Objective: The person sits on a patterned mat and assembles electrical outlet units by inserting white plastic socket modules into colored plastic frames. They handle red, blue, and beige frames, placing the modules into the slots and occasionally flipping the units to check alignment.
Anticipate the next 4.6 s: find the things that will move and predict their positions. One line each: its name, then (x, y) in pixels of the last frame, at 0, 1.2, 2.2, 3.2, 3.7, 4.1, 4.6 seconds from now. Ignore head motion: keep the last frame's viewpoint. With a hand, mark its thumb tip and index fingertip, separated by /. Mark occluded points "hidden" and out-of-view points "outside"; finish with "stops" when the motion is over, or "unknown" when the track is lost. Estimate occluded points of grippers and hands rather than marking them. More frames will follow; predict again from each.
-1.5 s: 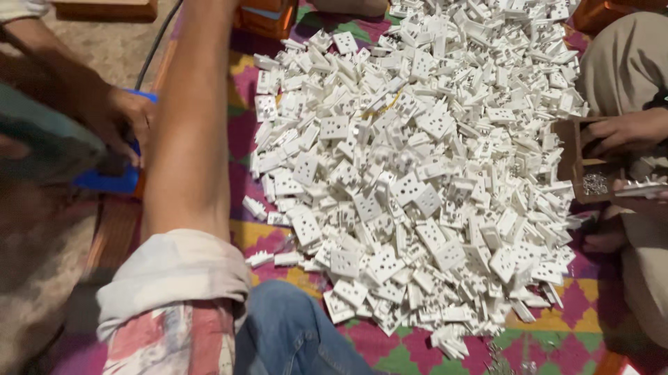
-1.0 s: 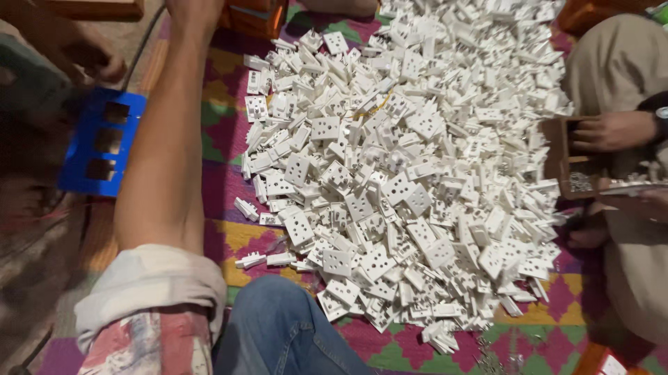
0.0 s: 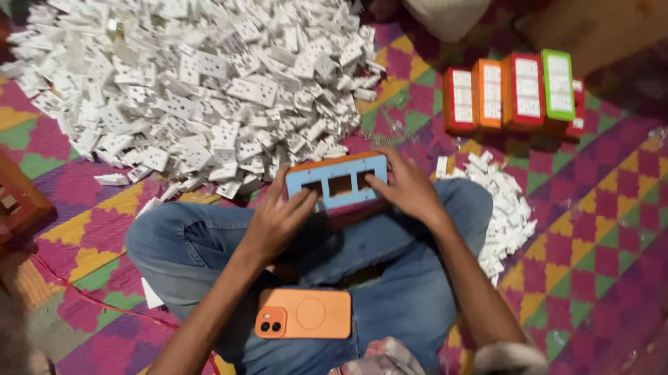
light blue three-slot faceplate with beige back: (338, 184) (345, 194) (347, 195) (345, 198) (333, 193) (329, 188) (321, 185)
wooden outlet box: (337, 177) (345, 196) (348, 201) (341, 205) stops
left hand: (301, 212)/(313, 197) (316, 204)/(322, 174) (343, 201)/(347, 180) (309, 198)/(308, 178) (301, 197)/(300, 180) (296, 195)/(293, 180) (291, 193)/(289, 179)
right hand: (370, 182)/(380, 152) (368, 193)/(379, 171) (371, 191)/(378, 186) (374, 182)/(375, 171) (311, 144)/(302, 129) (282, 104)/(258, 96) (301, 137)/(299, 128)

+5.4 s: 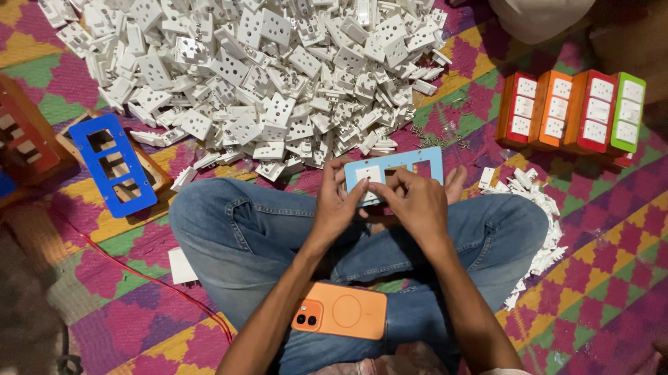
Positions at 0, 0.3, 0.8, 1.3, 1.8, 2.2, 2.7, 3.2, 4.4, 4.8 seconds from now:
left hand: (364, 182)/(350, 161) (366, 183)/(352, 162) (361, 183)/(347, 163) (359, 182)/(343, 165) (361, 183)/(346, 167) (363, 183)/(349, 167) (367, 185)/(354, 170) (372, 187)/(361, 170) stops
right hand: (374, 186)/(392, 191) (382, 179)/(395, 182) (464, 136)/(470, 132) (427, 156)/(436, 146) (429, 152)/(433, 149) (440, 142)/(444, 135) (433, 154)/(430, 147) (395, 182)/(392, 176) (383, 182)/(388, 175) (386, 178)/(390, 174)

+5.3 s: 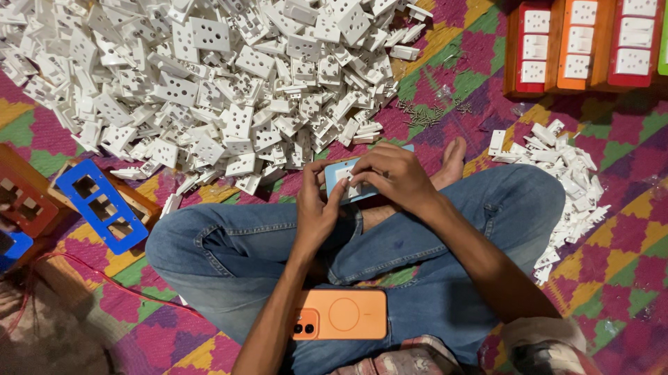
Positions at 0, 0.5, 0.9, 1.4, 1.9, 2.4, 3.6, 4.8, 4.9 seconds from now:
light blue three-slot faceplate with beige back: (369, 173) (367, 179) (371, 182) (367, 170) (374, 167) (376, 174) (278, 141) (315, 144) (317, 144)
white socket module: (349, 181) (351, 186) (352, 188) (341, 176) (347, 170) (349, 178) (293, 178) (319, 179) (321, 179)
left hand: (344, 180)/(330, 164) (346, 184)/(334, 165) (349, 188)/(338, 166) (338, 176)/(323, 158) (360, 190)/(342, 154) (370, 204)/(351, 168) (253, 172)/(282, 156) (286, 165)/(321, 156) (287, 165)/(320, 157)
right hand: (356, 178)/(359, 171) (353, 182)/(361, 169) (354, 181)/(368, 164) (368, 150)/(378, 147) (384, 138)/(390, 140) (381, 141)/(385, 145) (463, 102)/(468, 93) (362, 170)/(361, 161) (349, 180)/(348, 170)

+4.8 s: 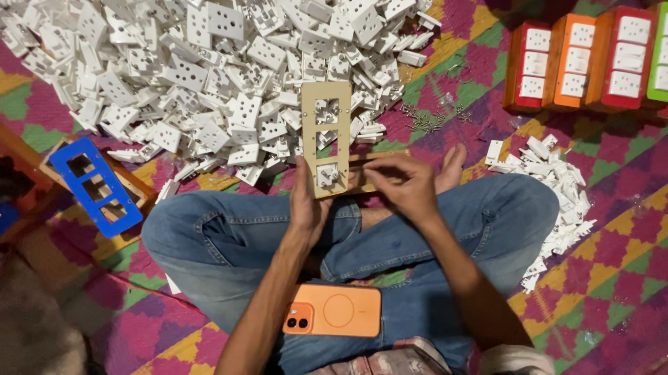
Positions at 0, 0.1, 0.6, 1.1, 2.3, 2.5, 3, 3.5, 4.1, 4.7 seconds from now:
right hand: (371, 170)/(372, 160) (358, 179)/(358, 169) (354, 182)/(355, 174) (359, 183)/(362, 180) (353, 183)/(354, 173) stops

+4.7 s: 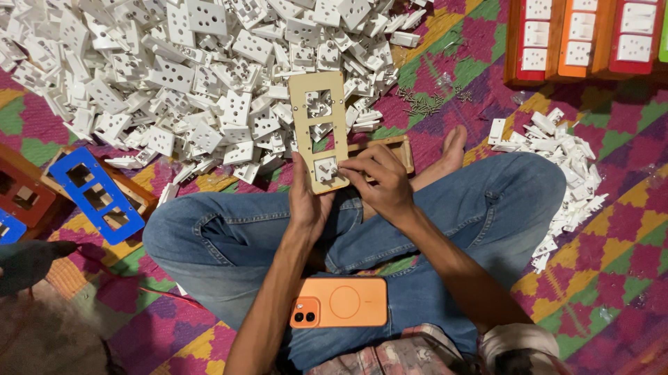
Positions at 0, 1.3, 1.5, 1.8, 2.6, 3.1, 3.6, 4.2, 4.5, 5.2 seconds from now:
light blue three-slot faceplate with beige back: (320, 133) (309, 131) (309, 130) (308, 131) (348, 129) (336, 132) (329, 133) stops
white socket module: (326, 169) (319, 166) (320, 165) (317, 165) (334, 164) (343, 168) stops
left hand: (291, 156)/(321, 143) (280, 155)/(317, 137) (281, 153)/(322, 136) (281, 153)/(316, 136) (339, 168)/(315, 151) (343, 169)/(313, 138) (338, 169)/(307, 142) stops
right hand: (343, 171)/(345, 161) (336, 189)/(340, 162) (336, 185)/(343, 171) (337, 185)/(341, 165) (343, 182)/(349, 150) (363, 168)/(360, 143) (422, 111)/(426, 100) (422, 106)/(422, 102) (417, 107)/(422, 99) (367, 169)/(369, 162)

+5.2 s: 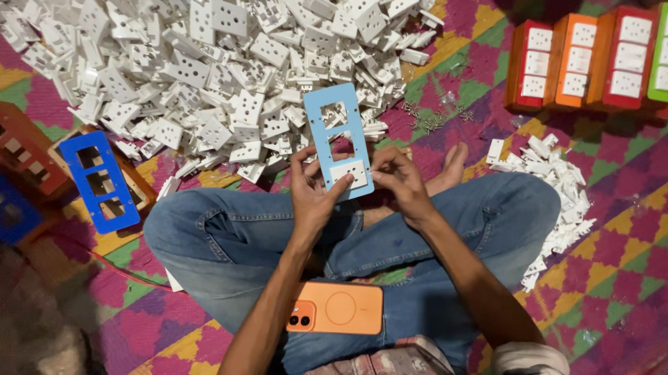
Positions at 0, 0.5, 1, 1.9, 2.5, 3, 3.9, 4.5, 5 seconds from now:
light blue three-slot faceplate with beige back: (339, 144) (338, 145) (339, 137) (364, 193) (327, 170) (318, 172) (333, 176) (343, 183) (341, 182)
white socket module: (349, 176) (348, 176) (348, 167) (391, 190) (351, 164) (318, 142) (334, 147) (347, 154) (344, 153)
left hand: (351, 177)/(321, 149) (351, 177)/(320, 151) (352, 174)/(315, 143) (387, 219)/(388, 179) (322, 165)/(302, 142) (298, 153)/(306, 139) (306, 152)/(334, 146) (318, 157)/(339, 154) (316, 156)/(348, 157)
right hand: (374, 177)/(377, 170) (365, 177)/(369, 171) (367, 172)/(364, 162) (398, 160)/(396, 150) (470, 112)/(472, 105) (466, 110)/(476, 106) (374, 155)/(374, 147) (362, 161)/(364, 151) (359, 165)/(364, 157)

